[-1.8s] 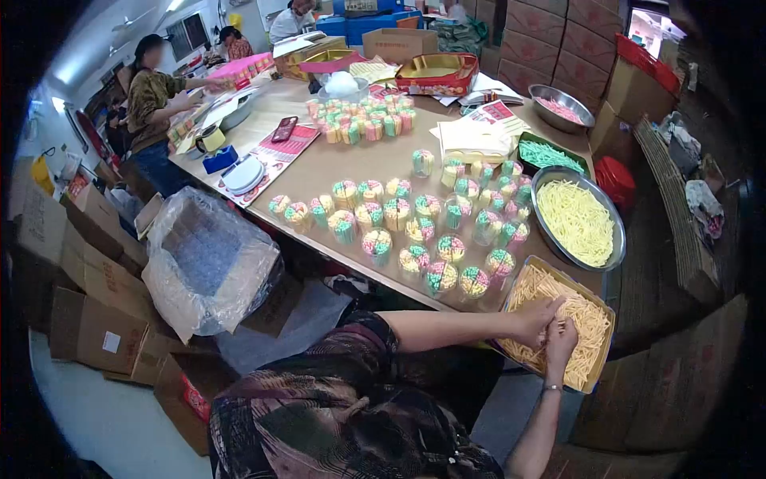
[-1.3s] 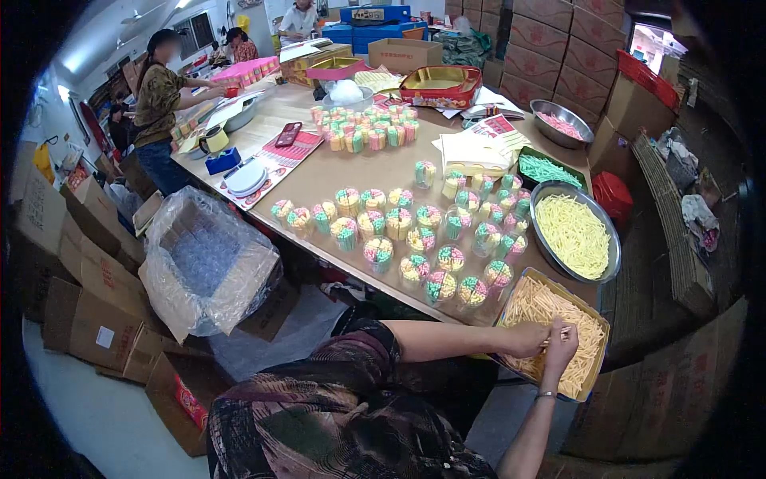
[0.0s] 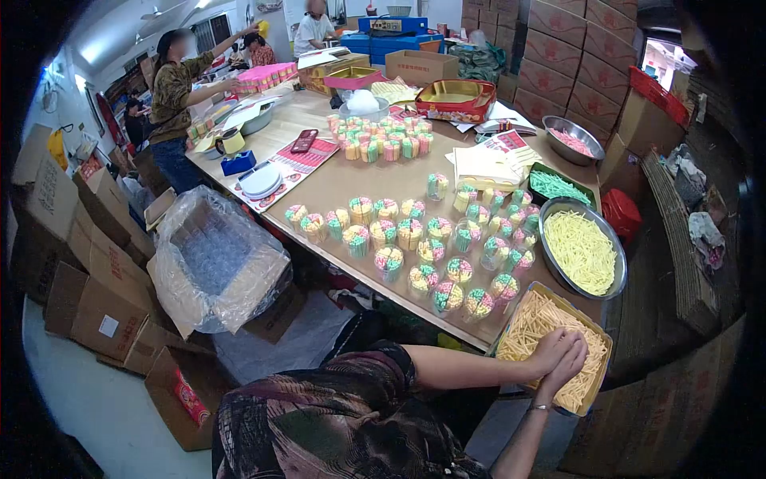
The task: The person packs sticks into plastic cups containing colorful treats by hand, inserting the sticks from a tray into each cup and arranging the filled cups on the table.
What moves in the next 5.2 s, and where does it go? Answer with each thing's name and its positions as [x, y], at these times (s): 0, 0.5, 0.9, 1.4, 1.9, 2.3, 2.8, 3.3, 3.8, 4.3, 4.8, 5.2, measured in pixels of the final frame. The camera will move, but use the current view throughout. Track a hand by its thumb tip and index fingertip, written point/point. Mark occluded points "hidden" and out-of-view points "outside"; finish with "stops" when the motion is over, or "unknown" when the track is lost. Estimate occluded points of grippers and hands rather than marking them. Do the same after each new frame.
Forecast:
clear plastic cup of colored sticks: [437, 187] [437, 187] [437, 187] [437, 187] [437, 187] [442, 182] [446, 179] [534, 306] [555, 368] [557, 371] [561, 359] [564, 350]
bundle of orange sticks: [570, 344] [571, 346] [568, 348] [573, 345] [571, 348] [572, 375] [568, 372] [569, 373] [580, 381] [563, 376] [559, 367] [556, 360]
left hand: [569, 334]/[567, 339] [563, 328]/[562, 341] [564, 331]/[560, 341] [571, 333]/[567, 342] [564, 335]/[563, 345] [457, 191]/[447, 174] [448, 183]/[426, 170] [531, 311]/[547, 295] [530, 386]/[552, 354] [536, 389]/[559, 359] [543, 383]/[565, 359] [547, 370]/[566, 338]
right hand: [578, 338]/[569, 339] [572, 335]/[568, 337] [569, 340]/[563, 347] [575, 336]/[566, 343] [574, 337]/[566, 350] [583, 360]/[575, 372] [577, 359]/[571, 372] [577, 357]/[571, 372] [594, 367]/[586, 375] [564, 360]/[565, 370] [552, 353]/[561, 355] [602, 356]/[597, 352]

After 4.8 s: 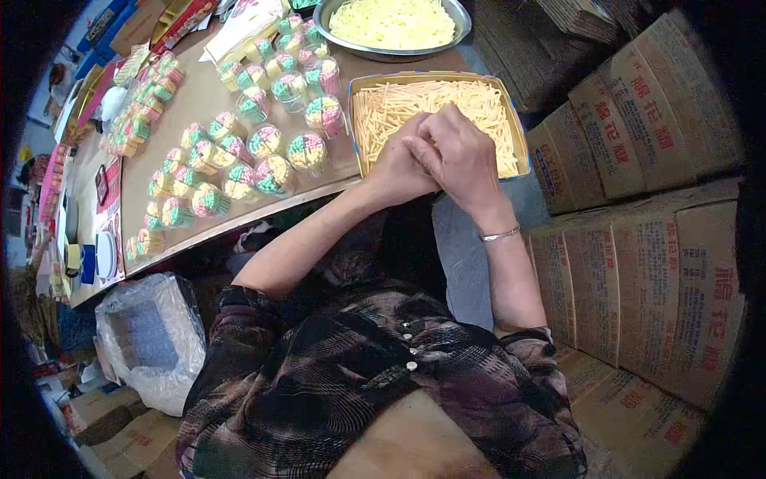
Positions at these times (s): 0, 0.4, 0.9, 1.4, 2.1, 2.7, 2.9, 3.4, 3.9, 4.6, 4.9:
clear plastic cup of colored sticks: [427, 143] [425, 130] [414, 121] [339, 87] [213, 108] stops
bundle of orange sticks: [442, 147] [436, 140] [425, 132] [354, 92] hidden hidden hidden hidden hidden hidden hidden
bundle of orange sticks: hidden hidden hidden hidden hidden hidden hidden [410, 123] [452, 120] [462, 122] [448, 118]
left hand: [444, 174]/[445, 132] [436, 157]/[426, 108] [429, 146]/[413, 96] [345, 101]/[315, 66] [228, 104]/[208, 103] [410, 116]/[412, 94] [405, 132]/[404, 101] [399, 136]/[397, 115] [437, 143]/[443, 114] [436, 128]/[424, 81] [439, 98]/[434, 96]
right hand: [416, 139]/[432, 133] [491, 101]/[480, 100] [443, 134]/[445, 136] [445, 151]/[450, 157] [444, 151]/[448, 155] [521, 145]/[517, 145] [516, 145]/[513, 145] [505, 141]/[502, 142] [461, 111]/[457, 108] [454, 116]/[451, 123] [446, 107]/[443, 112]

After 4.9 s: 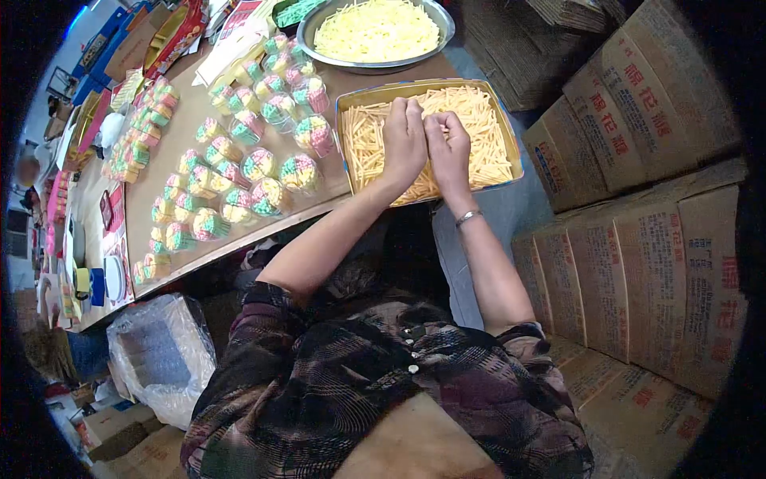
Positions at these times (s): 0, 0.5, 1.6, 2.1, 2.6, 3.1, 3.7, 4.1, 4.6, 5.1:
clear plastic cup of colored sticks: [247, 127] [247, 127] [247, 127] [247, 127] [247, 127] [251, 129] [324, 117] [408, 151] [421, 163] [419, 164]
bundle of orange sticks: [433, 129] hidden [423, 117] [430, 119] [436, 124] [469, 140] [435, 149] [446, 145] [427, 138] [423, 141]
left hand: [423, 111]/[418, 108] [437, 115]/[431, 125] [409, 106]/[413, 118] [413, 111]/[419, 115] [422, 119]/[425, 126] [257, 129]/[246, 131] [337, 131]/[301, 89] [426, 174]/[413, 128] [428, 179]/[421, 133] [429, 185]/[423, 137]
right hand: [430, 119]/[429, 124] [446, 114]/[434, 121] [441, 102]/[427, 115] [413, 106]/[418, 110] [427, 112]/[428, 125] [459, 109]/[456, 117] [428, 123]/[423, 128] [456, 117]/[453, 125] [424, 119]/[438, 132] [413, 129]/[427, 133]

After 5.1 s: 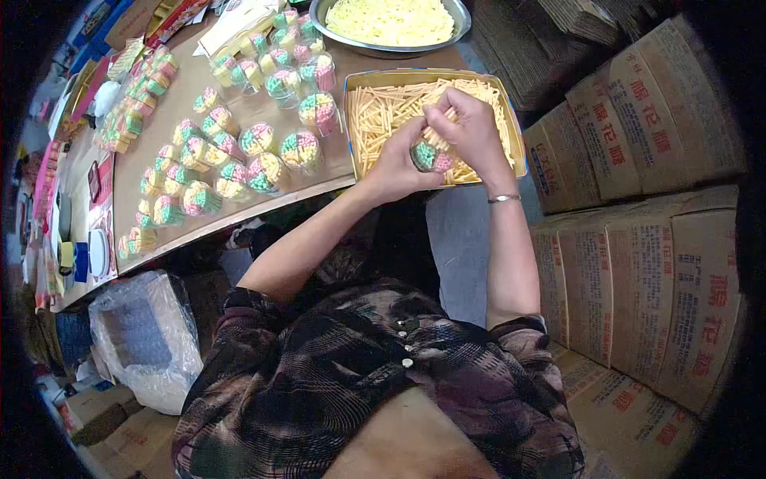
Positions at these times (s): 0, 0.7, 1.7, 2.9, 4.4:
clear plastic cup of colored sticks: [432, 152] [428, 157] [424, 132] [410, 118] [395, 105]
bundle of orange sticks: [438, 129] hidden [423, 116] hidden hidden
left hand: [439, 174]/[438, 125] [440, 172]/[439, 131] [433, 154]/[434, 114] [414, 138]/[412, 100] [447, 149]/[442, 133]
right hand: [430, 115]/[443, 121] [419, 98]/[439, 109] [450, 91]/[452, 97] [454, 129]/[452, 126] [481, 128]/[472, 127]

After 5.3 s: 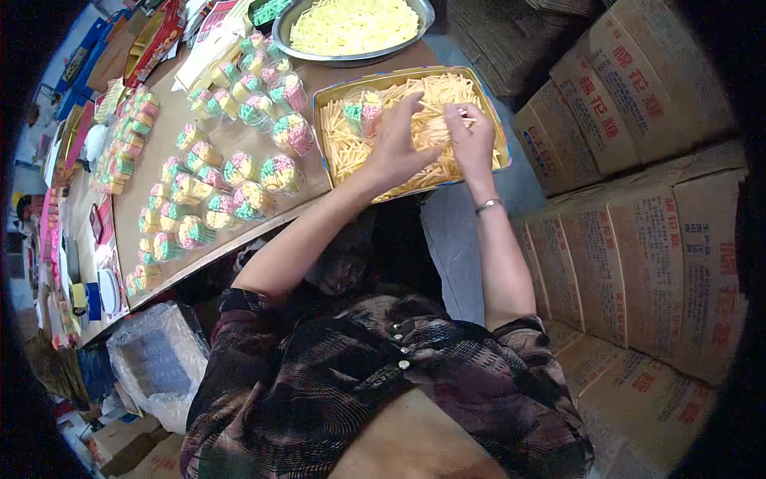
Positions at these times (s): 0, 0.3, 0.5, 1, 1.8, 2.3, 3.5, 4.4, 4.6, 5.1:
clear plastic cup of colored sticks: [363, 115] [363, 115] [363, 115] [363, 115] [373, 107] [414, 127] [434, 138] [432, 138] [427, 133] [401, 123]
bundle of orange sticks: [456, 122] [436, 122] [439, 123] [453, 124] [462, 122] [443, 103] [446, 110] [432, 116] [431, 117] [409, 115]
left hand: [433, 129]/[423, 115] [416, 100]/[416, 111] [418, 102]/[420, 119] [425, 107]/[429, 122] [389, 124]/[370, 85] [425, 138]/[410, 96] [440, 147]/[431, 112] [438, 162]/[429, 123] [435, 156]/[424, 118] [416, 146]/[403, 108]
right hand: [448, 112]/[447, 118] [432, 109]/[429, 116] [438, 109]/[436, 117] [435, 107]/[438, 120] [458, 105]/[465, 121] [451, 77]/[453, 95] [434, 100]/[449, 110] [426, 94]/[432, 88] [449, 87]/[448, 85] [412, 124]/[419, 80]

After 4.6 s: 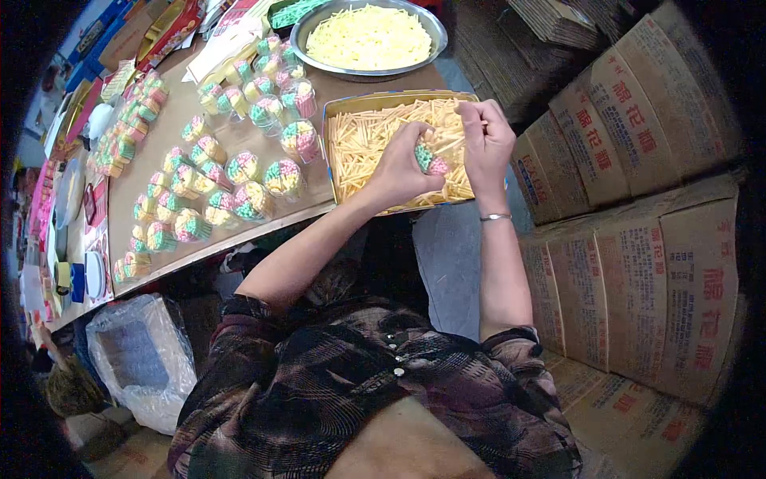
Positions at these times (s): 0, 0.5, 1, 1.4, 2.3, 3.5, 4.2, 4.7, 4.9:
clear plastic cup of colored sticks: [432, 153] [408, 142] [403, 143] [410, 147] [378, 119] [372, 127] [379, 119] [393, 137] [405, 147]
bundle of orange sticks: [438, 139] [417, 134] [396, 130] [404, 134] [373, 111] [368, 112] [374, 109] [386, 126] [397, 134]
small pinch of orange sticks: hidden hidden hidden hidden [421, 163] [416, 165] [432, 161] [429, 131] [417, 127]
left hand: [437, 176]/[430, 139] [420, 165]/[411, 127] [414, 165]/[405, 121] [414, 162]/[406, 122] [387, 133]/[367, 106] [414, 156]/[421, 156] [384, 138]/[368, 101] [401, 159]/[388, 115] [414, 167]/[403, 121]
right hand: [458, 112]/[457, 111] [421, 144]/[431, 103] [427, 152]/[429, 125] [432, 152]/[430, 135] [431, 166]/[440, 170] [421, 169]/[419, 164] [433, 172]/[431, 164] [437, 141]/[434, 129] [428, 138]/[424, 123]

